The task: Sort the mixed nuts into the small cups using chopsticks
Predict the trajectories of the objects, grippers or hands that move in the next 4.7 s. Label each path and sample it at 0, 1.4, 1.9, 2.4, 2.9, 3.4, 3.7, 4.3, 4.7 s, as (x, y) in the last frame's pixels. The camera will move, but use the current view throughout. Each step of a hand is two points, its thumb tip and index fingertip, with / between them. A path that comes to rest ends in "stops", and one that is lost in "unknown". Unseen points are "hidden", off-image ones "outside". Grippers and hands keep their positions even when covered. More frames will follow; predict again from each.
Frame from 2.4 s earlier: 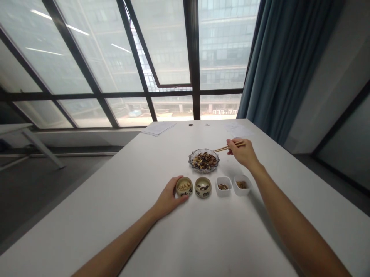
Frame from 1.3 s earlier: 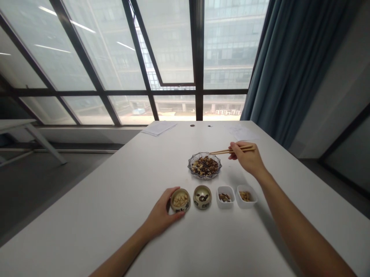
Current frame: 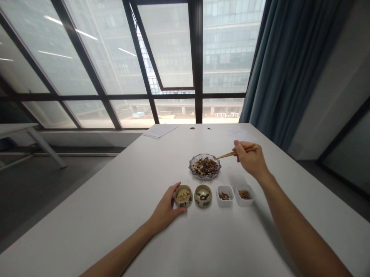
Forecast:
pair of wooden chopsticks: (236, 153) (231, 154) (227, 158) (230, 157) (250, 161) (253, 171) (248, 158) (228, 162) (226, 163)
small brown nut: hidden hidden hidden hidden (225, 174) (229, 189) hidden hidden hidden
right hand: (234, 141)/(233, 154) (225, 147)/(226, 156) (221, 152)/(225, 161) (228, 146)/(228, 157) (243, 148)/(245, 162) (242, 159)/(255, 177) (241, 146)/(243, 158) (222, 155)/(228, 165) (219, 159)/(224, 168)

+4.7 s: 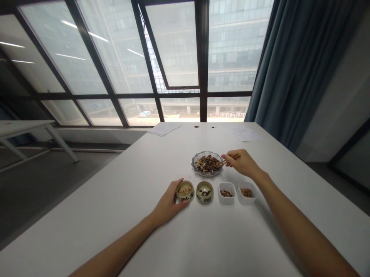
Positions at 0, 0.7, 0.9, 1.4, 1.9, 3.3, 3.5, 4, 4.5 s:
pair of wooden chopsticks: (228, 160) (244, 151) (266, 155) (261, 168) (256, 150) (214, 165) stops
small brown nut: hidden (221, 157) (226, 167) (229, 184) hidden hidden hidden hidden hidden
right hand: (221, 156)/(227, 165) (240, 141)/(240, 151) (259, 143)/(258, 153) (249, 161)/(254, 171) (249, 143)/(249, 149) (210, 163)/(210, 168) (210, 163)/(211, 171) stops

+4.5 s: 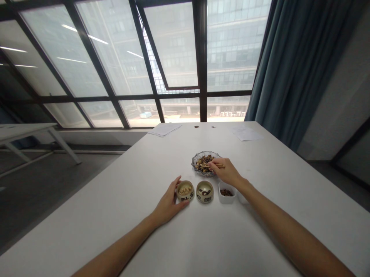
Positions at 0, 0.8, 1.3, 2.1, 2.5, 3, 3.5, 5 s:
pair of wooden chopsticks: (212, 165) (221, 162) (212, 173) (228, 151) (222, 159) (219, 160) stops
small pale nut: hidden (187, 167) (183, 179) hidden hidden hidden hidden hidden
right hand: (209, 163)/(212, 172) (216, 155)/(212, 161) (205, 168)/(205, 176) (223, 144)/(223, 151) (218, 153)/(219, 160) (216, 156)/(216, 162) (215, 157)/(216, 165) (216, 158)/(221, 167)

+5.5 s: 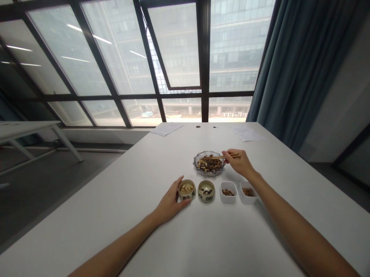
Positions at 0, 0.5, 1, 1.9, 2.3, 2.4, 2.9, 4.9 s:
pair of wooden chopsticks: (225, 157) (222, 160) (222, 160) (233, 150) (235, 171) (227, 177) (236, 154) (277, 171)
small dark nut: hidden hidden hidden (208, 150) (207, 181) (206, 188) hidden hidden
right hand: (222, 152)/(223, 159) (219, 156)/(222, 164) (219, 156)/(222, 164) (230, 144)/(228, 152) (226, 164)/(228, 174) (221, 170)/(224, 180) (230, 147)/(227, 153) (264, 166)/(268, 173)

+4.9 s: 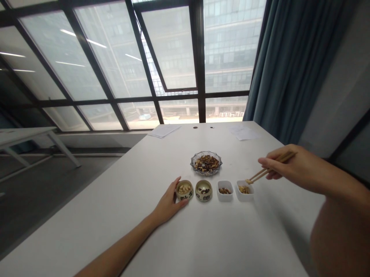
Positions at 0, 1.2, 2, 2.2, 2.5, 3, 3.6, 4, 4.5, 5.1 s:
pair of wooden chopsticks: (270, 168) (231, 149) (222, 158) (222, 158) (221, 159) (220, 160) (223, 158) (238, 148) (259, 165) (247, 163)
small brown nut: hidden hidden hidden hidden hidden hidden hidden (213, 152) (224, 176) hidden
right hand: (257, 164)/(262, 170) (225, 143)/(226, 149) (218, 156)/(218, 161) (218, 155)/(219, 162) (218, 155)/(219, 162) (217, 156)/(222, 164) (219, 153)/(228, 162) (235, 137)/(236, 152) (247, 155)/(263, 175) (236, 158)/(250, 172)

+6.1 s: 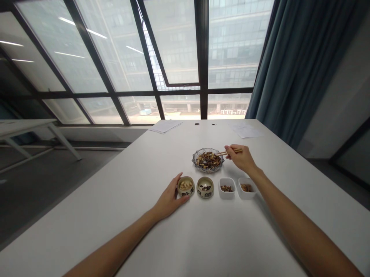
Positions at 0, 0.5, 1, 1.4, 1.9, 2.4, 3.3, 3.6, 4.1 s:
pair of wooden chopsticks: (228, 152) (228, 154) (227, 155) (228, 155) (255, 151) (254, 175) (235, 147) (226, 152) (222, 156)
small brown nut: hidden hidden hidden hidden (224, 156) (232, 182) hidden hidden hidden
right hand: (224, 146)/(226, 155) (223, 148)/(226, 157) (222, 151)/(226, 159) (223, 148)/(229, 160) (248, 138)/(251, 158) (237, 170)/(263, 186) (230, 140)/(230, 149) (223, 149)/(223, 156) (219, 157)/(219, 161)

